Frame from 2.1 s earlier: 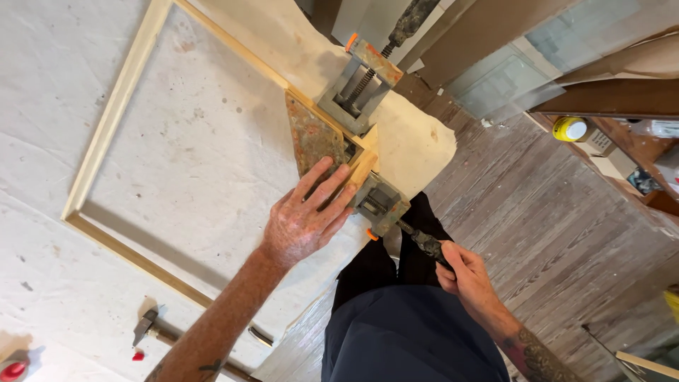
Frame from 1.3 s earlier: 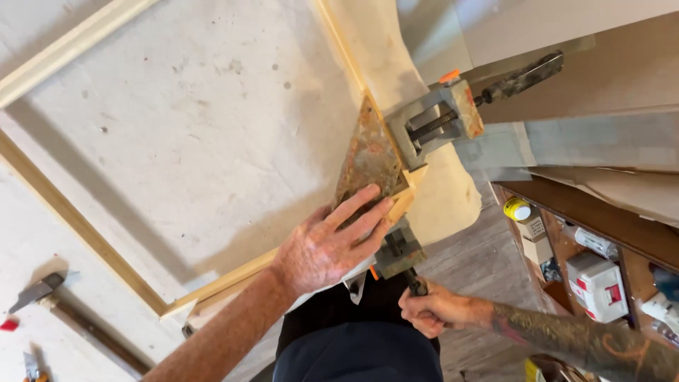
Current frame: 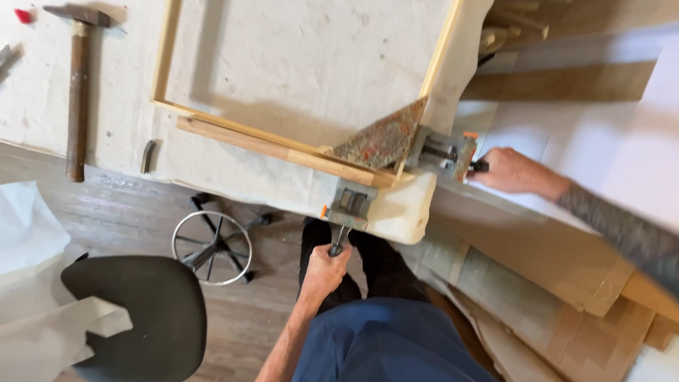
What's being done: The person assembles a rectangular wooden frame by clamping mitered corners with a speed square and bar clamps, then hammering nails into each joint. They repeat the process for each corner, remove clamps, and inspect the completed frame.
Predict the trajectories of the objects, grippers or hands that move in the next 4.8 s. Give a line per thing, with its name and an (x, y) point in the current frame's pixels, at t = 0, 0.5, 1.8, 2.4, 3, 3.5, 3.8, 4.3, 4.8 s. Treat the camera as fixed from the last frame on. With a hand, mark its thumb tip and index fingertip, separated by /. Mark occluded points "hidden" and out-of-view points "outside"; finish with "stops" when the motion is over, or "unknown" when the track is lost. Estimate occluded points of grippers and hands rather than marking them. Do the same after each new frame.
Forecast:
gray strip of V-nails: (147, 156) (147, 156) (175, 179) (158, 215) (139, 229) (158, 231) (168, 153) (163, 134) (163, 134)
small metal V-nail: hidden hidden hidden hidden hidden (151, 205) (204, 176) (108, 173) (73, 208)
black clamp screw handle: (335, 250) (337, 247) (322, 264) stops
paint-flecked black clamp screw handle: (484, 167) (504, 165) stops
left hand: (350, 249)/(343, 265) (356, 242)/(347, 260) (140, 184)/(145, 170) (127, 218)/(145, 208) (141, 221)/(155, 213) (156, 210)/(170, 203) (170, 149)/(170, 144) (110, 182)/(113, 169) (74, 215)/(77, 207)
right hand: (471, 180)/(492, 183) (413, 214)/(400, 182) (117, 174)/(135, 164) (120, 219)/(105, 208) (107, 216)/(96, 207) (150, 211)/(155, 200) (207, 178)/(210, 175) (103, 174)/(109, 172) (0, 115)/(68, 129)

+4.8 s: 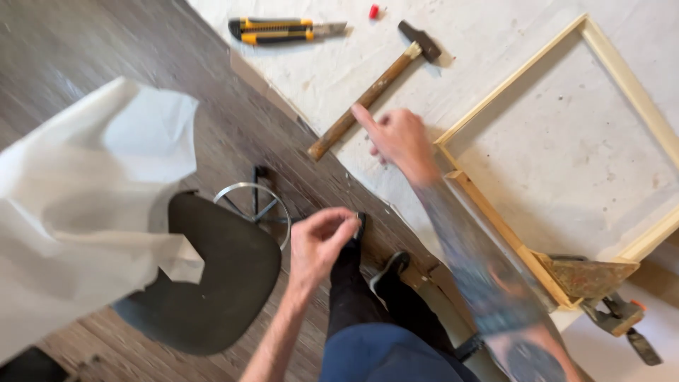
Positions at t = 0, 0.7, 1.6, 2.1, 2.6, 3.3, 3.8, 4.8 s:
wooden-handled hammer: (376, 91) outside (620, 284) (616, 288) (649, 381) outside outside (600, 371)
small metal V-nail: (355, 219) hidden (589, 306) (587, 306) hidden hidden hidden hidden
left hand: (357, 227)/(355, 218) (578, 327)/(581, 328) (583, 306)/(585, 308) (582, 306)/(584, 307) (589, 306)/(589, 313) (589, 308)/(589, 317) (590, 311)/(589, 317) (588, 314)/(589, 317)
right hand: (352, 118)/(371, 147) (634, 338)/(639, 330) (591, 302)/(606, 314) (591, 306)/(604, 315) outside/(622, 380) outside outside outside

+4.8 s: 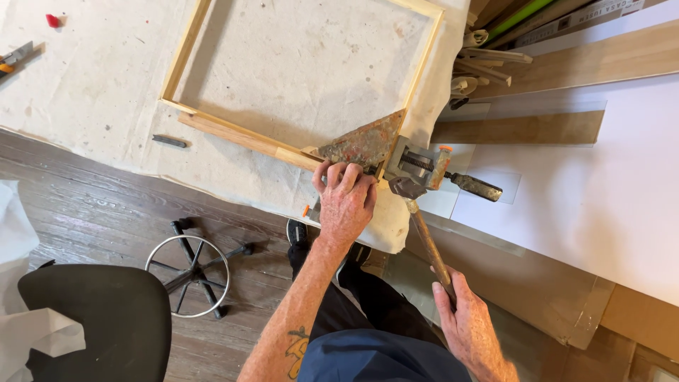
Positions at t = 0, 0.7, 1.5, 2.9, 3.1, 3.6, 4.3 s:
wooden-handled hammer: (424, 233) (422, 231) (415, 228) (414, 228) (415, 229) (413, 230) (452, 239)
left hand: (370, 181)/(370, 184) (368, 180)/(370, 186) (370, 179)/(368, 185) (368, 180)/(368, 184) (368, 179)/(368, 184) (367, 179)/(368, 184) (371, 199)/(370, 141)
right hand: (437, 287)/(435, 269) (434, 284)/(435, 269) (427, 278)/(428, 263) (427, 278)/(429, 264) (427, 278)/(429, 264) (429, 279)/(430, 263) (449, 299)/(447, 283)

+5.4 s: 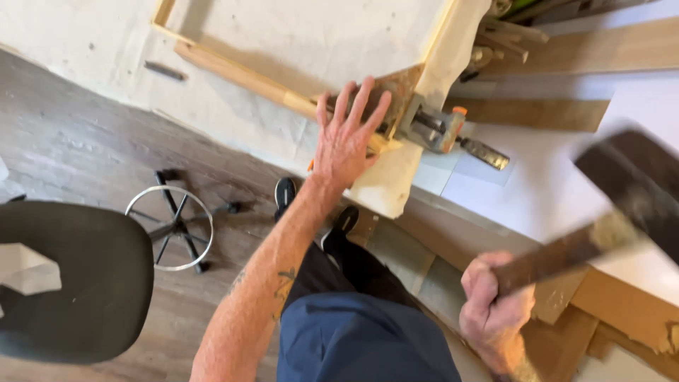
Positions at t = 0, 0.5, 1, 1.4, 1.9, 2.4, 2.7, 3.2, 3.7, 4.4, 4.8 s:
wooden-handled hammer: (589, 239) (547, 234) (430, 191) (504, 206) outside (112, 9) stops
paint-flecked black clamp screw handle: (485, 154) (485, 154) (485, 154) (485, 154) (485, 154) (485, 154) (484, 162) (480, 158) (489, 167) stops
left hand: (375, 161)/(386, 99) (379, 163)/(388, 100) (375, 166)/(389, 99) (371, 159)/(394, 134) (338, 206)/(333, 213) (276, 226)/(273, 212) (332, 225)/(323, 222) (344, 224)/(321, 234) (328, 230)/(311, 227) (323, 228)/(309, 226) (300, 220)/(327, 232)
right hand: (482, 268)/(480, 257) (481, 262)/(482, 251) (438, 242)/(440, 240) (490, 264)/(481, 254) (239, 89)/(246, 52) (151, 79)/(149, 60) (475, 174)/(486, 157) (475, 158)/(487, 169) (492, 151)/(480, 183) (483, 173)/(487, 167) (485, 182)/(498, 161)

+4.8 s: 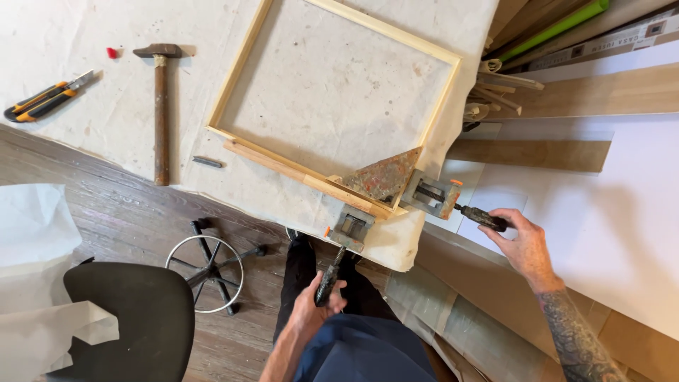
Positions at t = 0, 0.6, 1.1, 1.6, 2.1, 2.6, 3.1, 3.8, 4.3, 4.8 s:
rectangular wooden frame: (335, 93) (335, 93) (335, 93) (341, 102) outside (221, 110) (184, 252) (182, 261) (136, 268) (60, 50)
paint-stained triangular block: (385, 176) (372, 178) (359, 111) (368, 106) stops
left hand: (317, 273)/(342, 281) (371, 205)/(334, 165) (324, 176)/(287, 140) (239, 94)/(229, 79) (152, 4)/outside outside outside outside outside outside
right hand: (483, 232)/(493, 213) (394, 195)/(365, 164) (376, 135)/(355, 93) (429, 127)/(436, 139) (473, 78)/(488, 71) (501, 200)/(507, 155) (494, 246)/(516, 180) (638, 261)/(538, 156) (524, 266)/outside outside

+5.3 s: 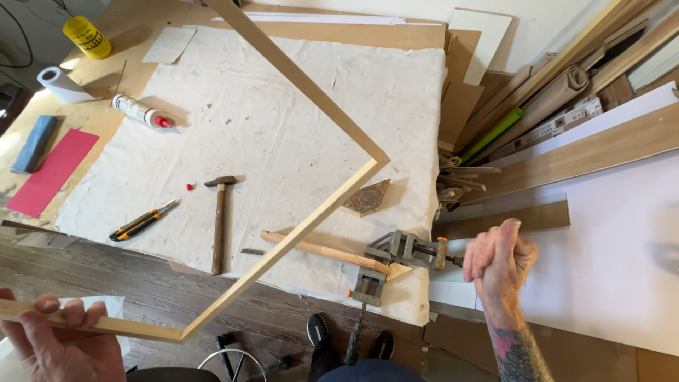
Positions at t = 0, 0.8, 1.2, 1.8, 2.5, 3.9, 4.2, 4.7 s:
rectangular wooden frame: (149, 159) (223, 185) (217, 192) (154, 201) (301, 154) (322, 114) (257, 92) (254, 108)
left hand: (24, 305)/(6, 293) (86, 304)/(60, 289) (90, 305)/(56, 284) (68, 322)/(18, 308) (127, 317)/(66, 295) (198, 182)/(195, 167) (186, 138)/(185, 139) (198, 148)/(189, 137)
right hand: (510, 222)/(483, 266) (373, 140)/(373, 123) (364, 150)/(361, 141) (267, 369)/(284, 267) (401, 294)/(399, 229) (382, 244)/(397, 193) (281, 159)/(296, 141) (286, 155)/(296, 144)

